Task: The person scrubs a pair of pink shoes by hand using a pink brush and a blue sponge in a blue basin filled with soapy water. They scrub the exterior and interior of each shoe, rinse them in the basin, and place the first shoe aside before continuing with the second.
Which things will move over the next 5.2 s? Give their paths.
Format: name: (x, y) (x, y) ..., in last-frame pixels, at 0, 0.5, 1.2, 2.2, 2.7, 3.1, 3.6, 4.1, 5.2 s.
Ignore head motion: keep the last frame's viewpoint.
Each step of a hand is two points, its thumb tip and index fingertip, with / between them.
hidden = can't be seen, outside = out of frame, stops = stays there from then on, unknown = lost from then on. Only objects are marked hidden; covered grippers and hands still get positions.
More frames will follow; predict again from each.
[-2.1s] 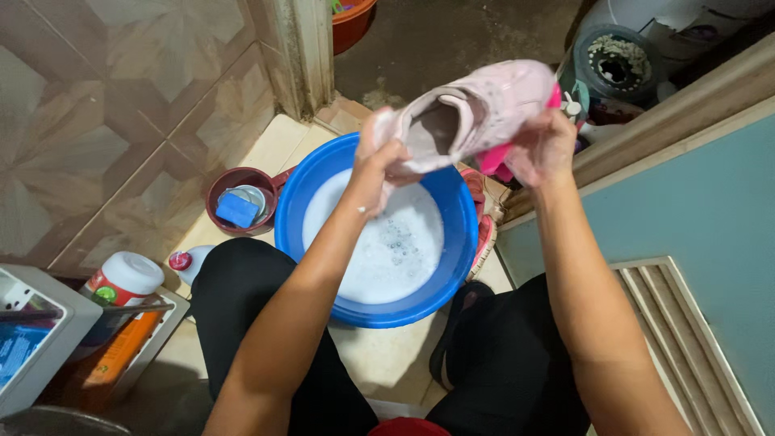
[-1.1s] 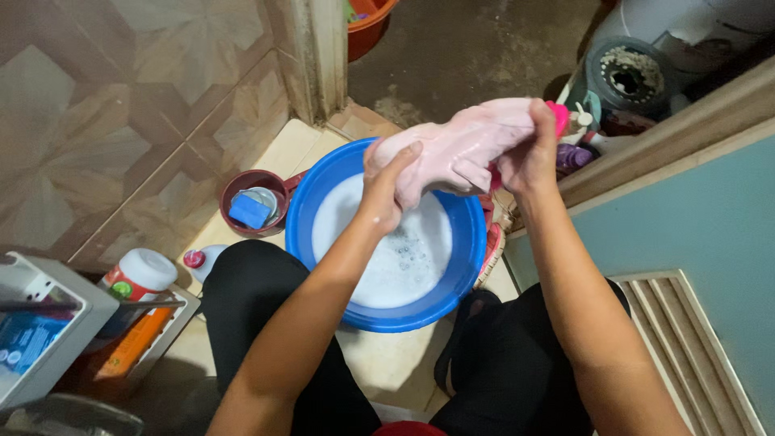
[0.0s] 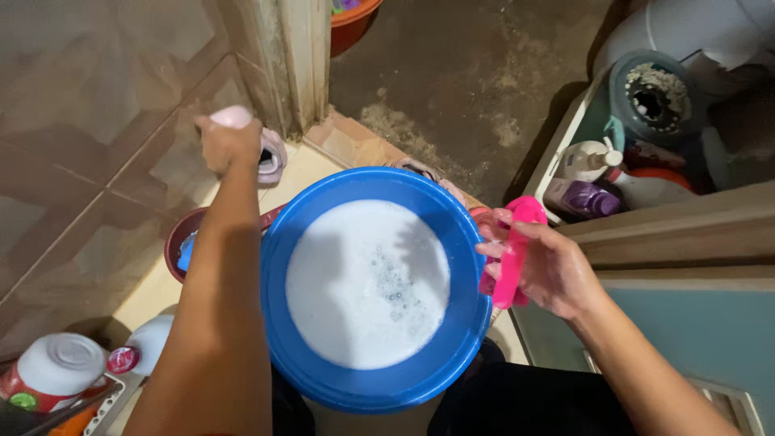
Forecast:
pink sneaker: (259, 145) (259, 125) (249, 124) stops
pink sneaker with cartoon print: (421, 171) (421, 171) (421, 171) (430, 181) (405, 106) (394, 252) (362, 252) (369, 277) (457, 256)
pink scrub brush: (513, 252) (492, 247) (621, 220) (653, 267) (638, 269) (622, 278) (616, 286) (602, 281) (560, 268)
left hand: (257, 125)/(199, 119) (269, 126)/(219, 82) (339, 146)/(306, 118) (399, 161)/(391, 135) (370, 126)/(365, 102) (343, 239)/(345, 229) (350, 282)/(346, 279) (368, 306)/(366, 297) (430, 284)/(441, 276)
right hand: (520, 224)/(497, 217) (519, 221)/(490, 211) (633, 221)/(636, 176) (700, 284)/(676, 241) (681, 273)/(654, 234) (650, 271)/(631, 232) (642, 277)/(626, 231) (629, 267)/(617, 225) (528, 263)/(534, 247)

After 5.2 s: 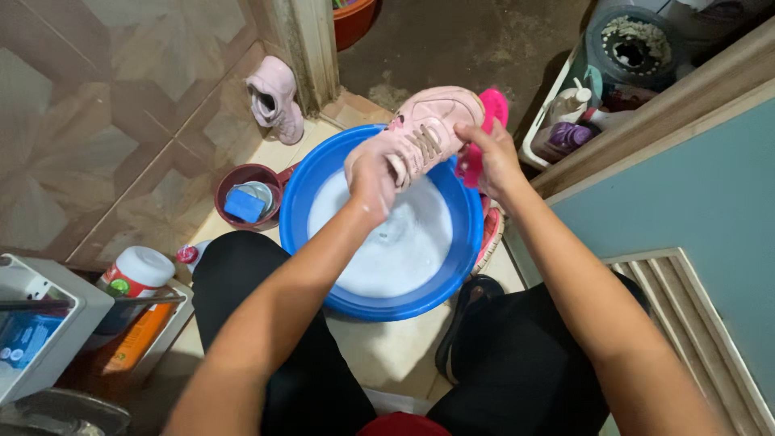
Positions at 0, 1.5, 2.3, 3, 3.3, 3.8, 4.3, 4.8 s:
pink sneaker with cartoon print: (418, 137) (372, 126) (363, 132) (383, 141) (399, 143) (362, 163) (352, 212) (357, 211)
pink scrub brush: (484, 131) (463, 134) (450, 128) (479, 119) (466, 141) (447, 180) (429, 230) (414, 217)
left hand: (398, 149)/(407, 148) (398, 124)/(423, 152) (386, 115)/(399, 128) (424, 136)/(414, 154) (391, 123)/(401, 141) (367, 171)/(355, 170) (365, 247)/(356, 245) (371, 246)/(365, 246)
right hand: (460, 128)/(468, 122) (412, 154)/(423, 145) (407, 159)/(408, 152) (446, 124)/(447, 124) (420, 165)/(421, 160) (432, 193)/(431, 175) (411, 229)/(417, 220) (401, 218)/(406, 216)

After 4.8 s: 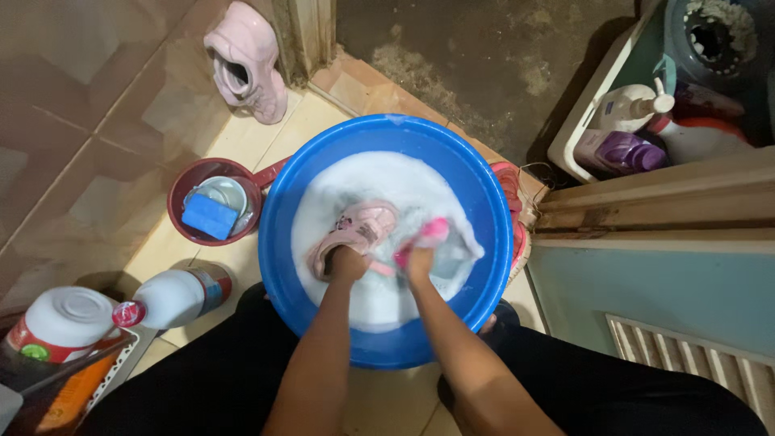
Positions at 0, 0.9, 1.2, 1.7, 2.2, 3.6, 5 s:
pink sneaker with cartoon print: (355, 236) (413, 189) (458, 179) (418, 223) (435, 215) (460, 202) (457, 209)
pink scrub brush: (425, 239) (462, 196) (640, 167) (545, 224) (578, 206) (481, 282) (636, 228)
left hand: (367, 266)/(359, 262) (442, 217)/(441, 198) (470, 230)/(456, 188) (458, 261)/(449, 211) (444, 260)/(441, 219) (464, 271)/(469, 234) (493, 292)/(487, 238)
right hand: (409, 240)/(414, 235) (445, 215)/(487, 176) (633, 149)/(646, 156) (497, 259)/(595, 176) (499, 237)/(573, 181) (480, 302)/(535, 255) (584, 256)/(700, 205)

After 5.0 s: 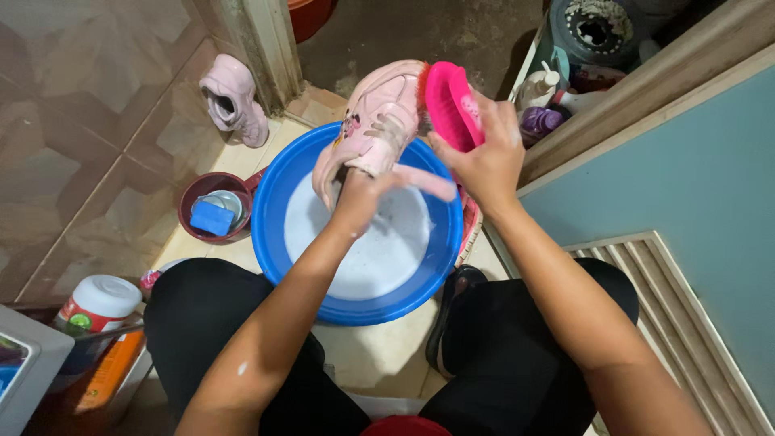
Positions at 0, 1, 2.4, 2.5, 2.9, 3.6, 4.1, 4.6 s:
pink sneaker with cartoon print: (371, 131) (336, 138) (316, 149) (324, 146) (327, 146) (338, 148) (336, 151) (333, 154)
pink scrub brush: (452, 109) (427, 114) (363, 137) (382, 124) (404, 125) (420, 127) (395, 148) (422, 130)
left hand: (401, 175)/(397, 151) (378, 170)/(377, 155) (366, 162)/(356, 156) (369, 165)/(362, 149) (370, 174)/(369, 160) (379, 174)/(376, 155) (377, 171)/(379, 161) (373, 162)/(376, 177)
right hand: (436, 135)/(471, 87) (401, 150)/(423, 103) (378, 156)/(376, 111) (387, 143)/(386, 101) (395, 145)/(399, 110) (410, 142)/(418, 111) (420, 152)/(411, 117) (433, 139)/(430, 107)

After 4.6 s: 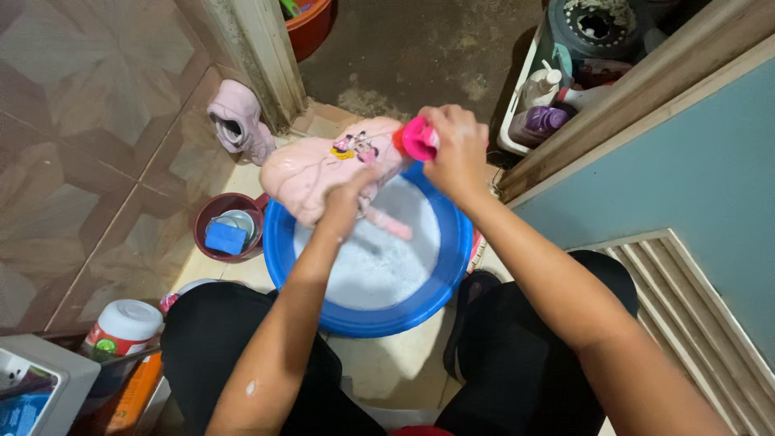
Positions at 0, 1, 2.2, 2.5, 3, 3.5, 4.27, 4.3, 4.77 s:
pink sneaker with cartoon print: (333, 167) (307, 153) (363, 171) (361, 172) (343, 159) (210, 113) (160, 143) (165, 144) (202, 151)
pink scrub brush: (418, 138) (421, 221) (419, 106) (434, 104) (446, 137) (400, 226) (376, 275) stops
blue sponge-like soap bar: (225, 237) (225, 237) (225, 237) (225, 237) (225, 237) hidden hidden hidden (364, 224)
left hand: (373, 172)/(377, 186) (334, 164)/(345, 180) (398, 180)/(398, 166) (397, 179)/(397, 167) (382, 171)/(383, 153) (261, 128)/(270, 127) (211, 149)/(216, 152) (213, 149)/(219, 156) (245, 164)/(257, 192)
right hand: (429, 146)/(423, 115) (406, 219)/(420, 215) (390, 122)/(418, 85) (401, 120)/(428, 81) (429, 132)/(450, 117) (393, 223)/(417, 220) (238, 245)/(228, 236) (237, 243)/(227, 234) (362, 233)/(370, 223)

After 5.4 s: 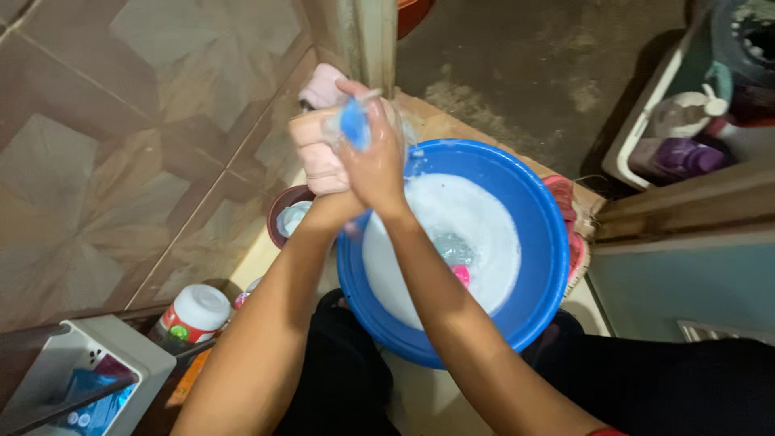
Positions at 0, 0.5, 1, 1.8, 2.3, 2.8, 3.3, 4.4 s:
pink sneaker with cartoon print: (333, 145) (367, 140) (375, 140) (416, 151) (451, 138) (451, 187) (454, 173) (427, 117)
blue sponge-like soap bar: (354, 124) (501, 148) (497, 166) (604, 182) (588, 187) (610, 162) (575, 306) (545, 432)
left hand: (380, 163)/(382, 150) (414, 183)/(404, 185) (415, 122)/(442, 126) (378, 122)/(433, 106) (479, 158)/(468, 157) (452, 153)/(474, 143) (446, 143)/(471, 134) (403, 110)/(428, 92)
right hand: (351, 128)/(366, 89) (441, 107)/(446, 95) (425, 92)/(458, 55) (522, 104)/(536, 91) (544, 88)/(527, 80) (492, 82)/(523, 42) (468, 131)/(501, 96) (468, 187)/(510, 128)

